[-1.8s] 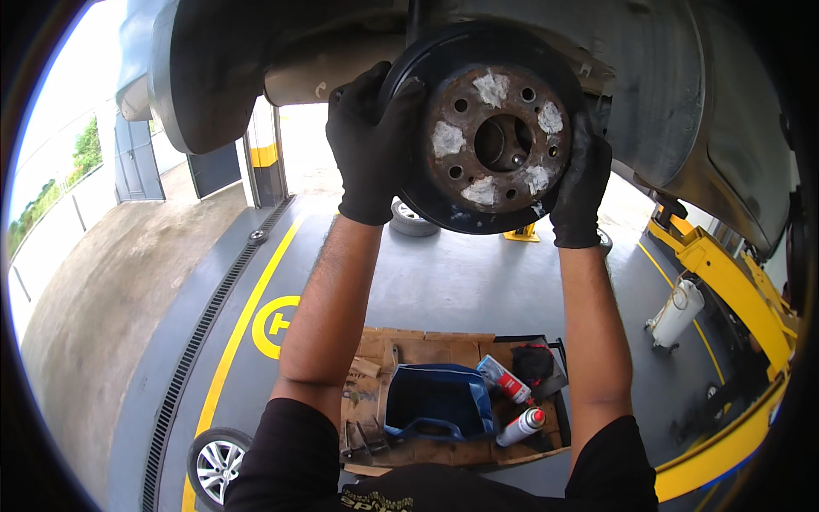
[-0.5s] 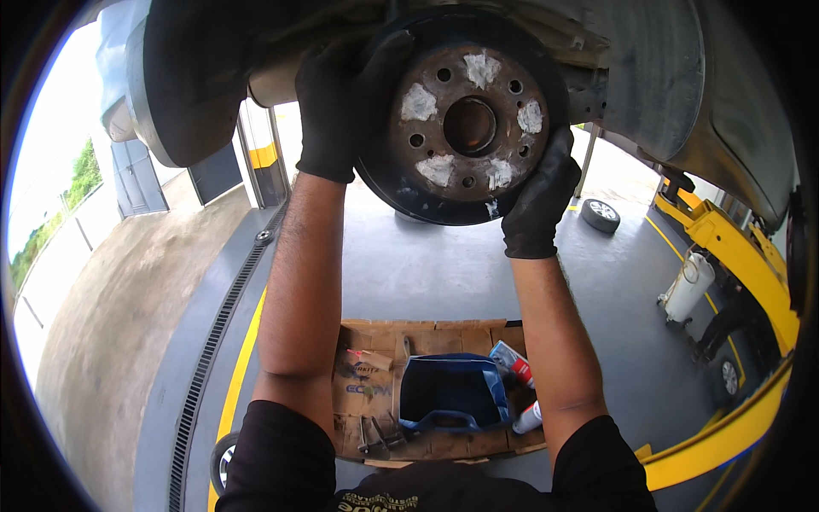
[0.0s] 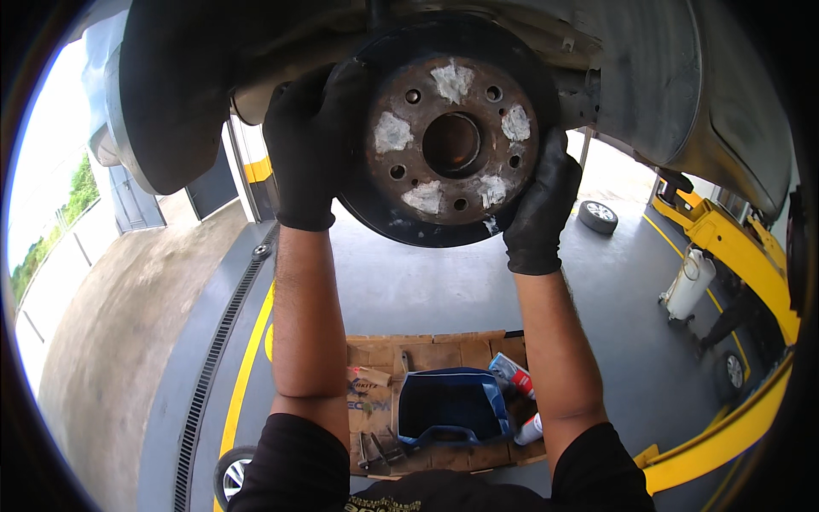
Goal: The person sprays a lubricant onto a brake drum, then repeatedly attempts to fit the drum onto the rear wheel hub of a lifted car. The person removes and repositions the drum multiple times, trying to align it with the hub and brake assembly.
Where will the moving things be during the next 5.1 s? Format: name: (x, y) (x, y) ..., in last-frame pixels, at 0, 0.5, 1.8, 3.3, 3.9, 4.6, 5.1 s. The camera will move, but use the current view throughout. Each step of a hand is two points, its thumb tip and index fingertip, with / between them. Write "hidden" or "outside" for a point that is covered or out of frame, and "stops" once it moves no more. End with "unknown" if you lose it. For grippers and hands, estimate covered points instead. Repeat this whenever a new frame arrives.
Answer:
left hand: (353, 69)/(344, 67) (353, 75)/(343, 66) (368, 52)/(348, 58) (351, 124)/(324, 112) (342, 116)/(335, 111) stops
right hand: (557, 141)/(528, 151) (554, 135)/(519, 165) (554, 148)/(547, 145) (553, 99)/(557, 104) (517, 18)/(499, 24) (507, 5)/(501, 21) (507, 2)/(507, 21)

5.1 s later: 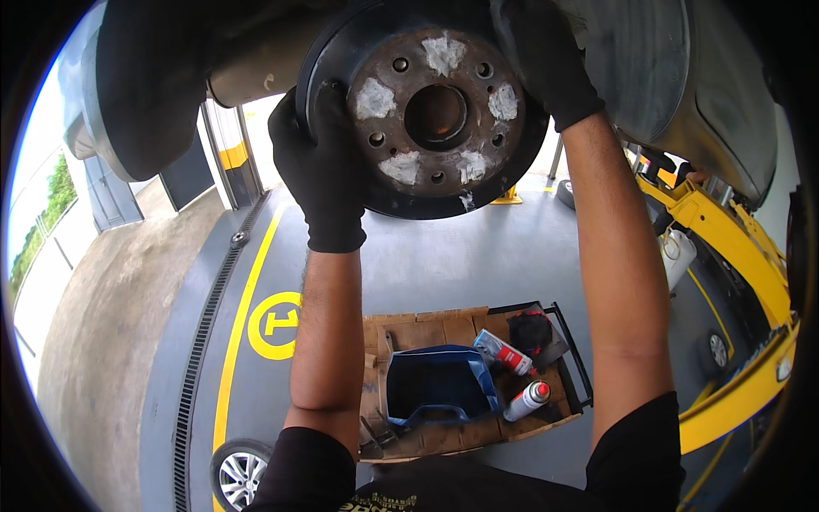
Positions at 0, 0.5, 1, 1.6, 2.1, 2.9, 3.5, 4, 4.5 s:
black brake drum with rusty, white-patched face: (431, 110) (435, 129) (430, 311) (439, 279) (479, 272) (579, 80) (454, 188) (427, 105) (429, 106)
left hand: (327, 88)/(310, 89) (332, 116)/(298, 105) (384, 289)/(371, 273) (392, 257)/(375, 245) (434, 259)/(413, 250) (488, 273)/(440, 204) (303, 255)/(272, 203) (312, 138)/(307, 123) (330, 126)/(316, 116)
right hand: outside (491, 8)/outside (478, 278)/(488, 276) (488, 234)/(493, 238) (526, 225)/(530, 228) (532, 201)/(562, 122) (614, 169)/(622, 132) (511, 25)/(513, 33) (522, 41)/(516, 41)

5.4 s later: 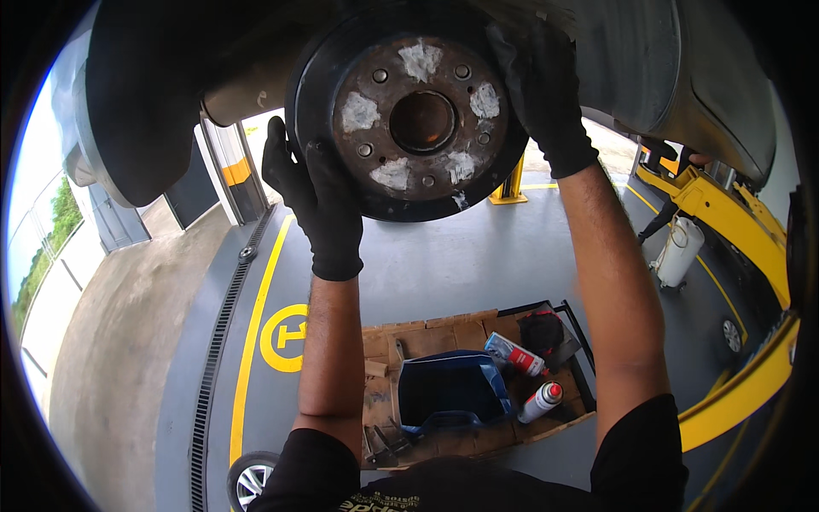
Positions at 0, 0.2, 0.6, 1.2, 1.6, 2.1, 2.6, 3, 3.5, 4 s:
left hand: (309, 147)/(276, 128) (228, 189)/(156, 128) (271, 128)/(256, 96) (265, 127)/(246, 88) (282, 112)/(280, 71) (310, 91)/(297, 63) (319, 75)/(319, 48) (314, 160)/(297, 129) (213, 113)/(221, 73) (273, 154)/(260, 113)
right hand: (502, 40)/(510, 17) outside (494, 20)/outside (481, 13)/outside (491, 13)/outside (476, 47)/(464, 20) (517, 109)/(520, 78) (484, 57)/(476, 26) (483, 228)/(524, 187) (522, 64)/(529, 16)

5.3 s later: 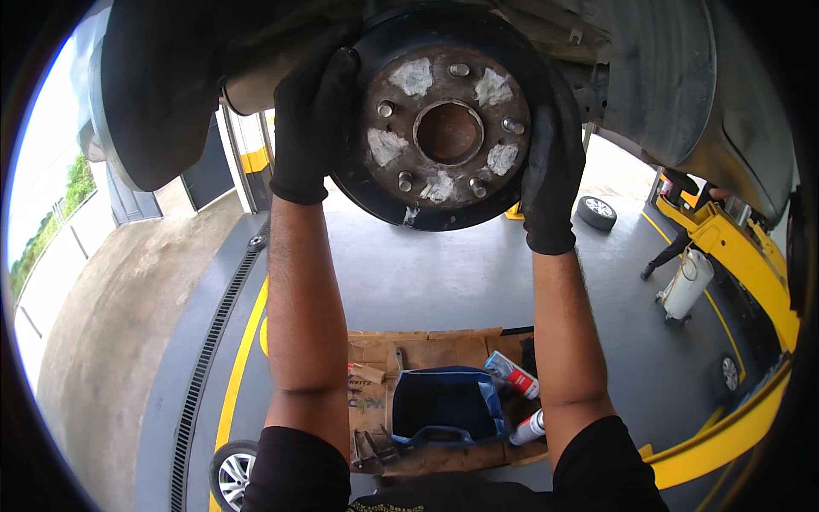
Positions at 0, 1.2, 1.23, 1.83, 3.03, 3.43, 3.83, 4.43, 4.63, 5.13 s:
left hand: (338, 70)/(346, 43) (294, 122)/(312, 74) (287, 117)/(306, 71) (322, 89)/(328, 103) (193, 127)/(214, 43) (142, 81)/outside (315, 115)/(301, 71) (375, 43)/(383, 15) (353, 135)/(325, 93) (386, 15)/outside
right hand: (537, 109)/(543, 70) (518, 56)/(513, 30) (520, 58)/(517, 32) (505, 21)/(509, 12) (595, 80)/(587, 37) (533, 81)/(554, 41) (523, 73)/(523, 35) (549, 131)/(559, 96) (497, 45)/(484, 9) (434, 254)/(490, 209)

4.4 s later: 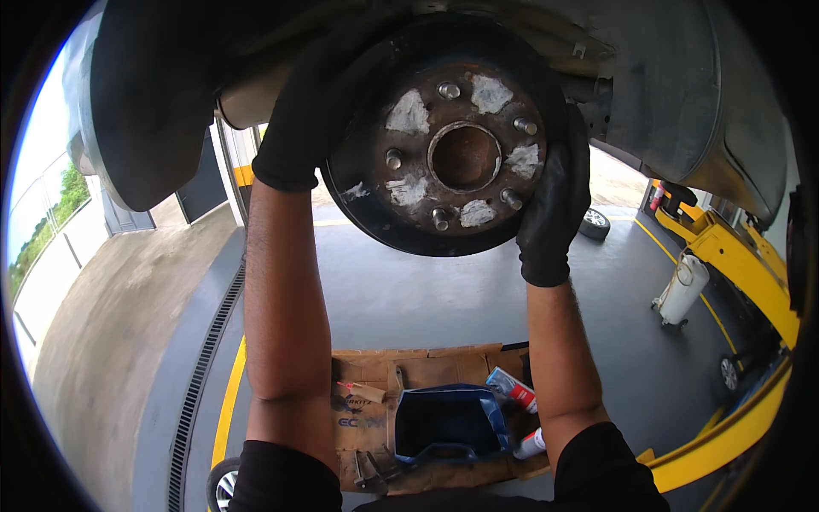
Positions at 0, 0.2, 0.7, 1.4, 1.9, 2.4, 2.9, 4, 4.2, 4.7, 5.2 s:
black brake drum with rusty, white-patched face: (456, 145) (447, 145) (448, 145) (449, 148) (457, 150) (444, 142) stops
left hand: (376, 59)/(383, 28) (353, 158)/(322, 112) (388, 28)/outside (372, 70)/(358, 46) (421, 10)/(392, 25) (368, 53)/(353, 71) (342, 85)/(323, 121) (328, 138)/(335, 172) (326, 116)/(326, 160) (392, 32)/(367, 33) (332, 175)/(350, 198)
right hand: (556, 152)/(564, 114) (504, 62)/(490, 23) (437, 281)/(494, 233) (555, 122)/(556, 79) (560, 179)/(562, 153) (536, 71)/(534, 82) (513, 59)/(515, 66) (480, 27)/(496, 31) (507, 39)/(506, 33) (530, 150)/(527, 163) (481, 35)/(492, 29)

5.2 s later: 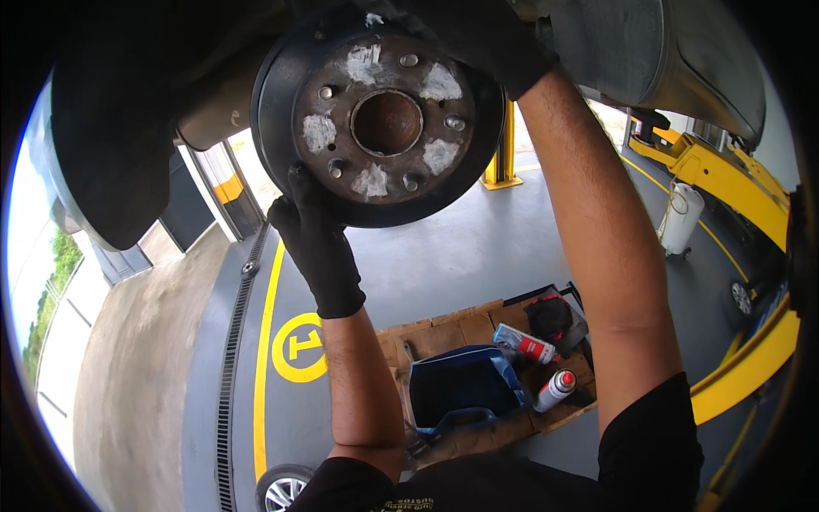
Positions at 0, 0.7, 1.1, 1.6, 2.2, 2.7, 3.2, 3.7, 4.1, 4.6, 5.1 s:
black brake drum with rusty, white-patched face: (383, 116) (365, 125) (359, 136) (383, 114) (386, 114) (383, 115) (382, 117) (383, 117) (382, 119) (387, 117) (376, 118)
left hand: (282, 172)/(308, 189) (271, 169)/(251, 140) unknown
right hand: (389, 5)/outside (403, 9)/outside (466, 145)/(502, 104) (652, 218)/(657, 133) (502, 104)/(504, 69) (505, 126)/(508, 86) (529, 118)/(546, 74) (505, 53)/(523, 5) (471, 70)/(469, 31) (497, 132)/(508, 94) outside

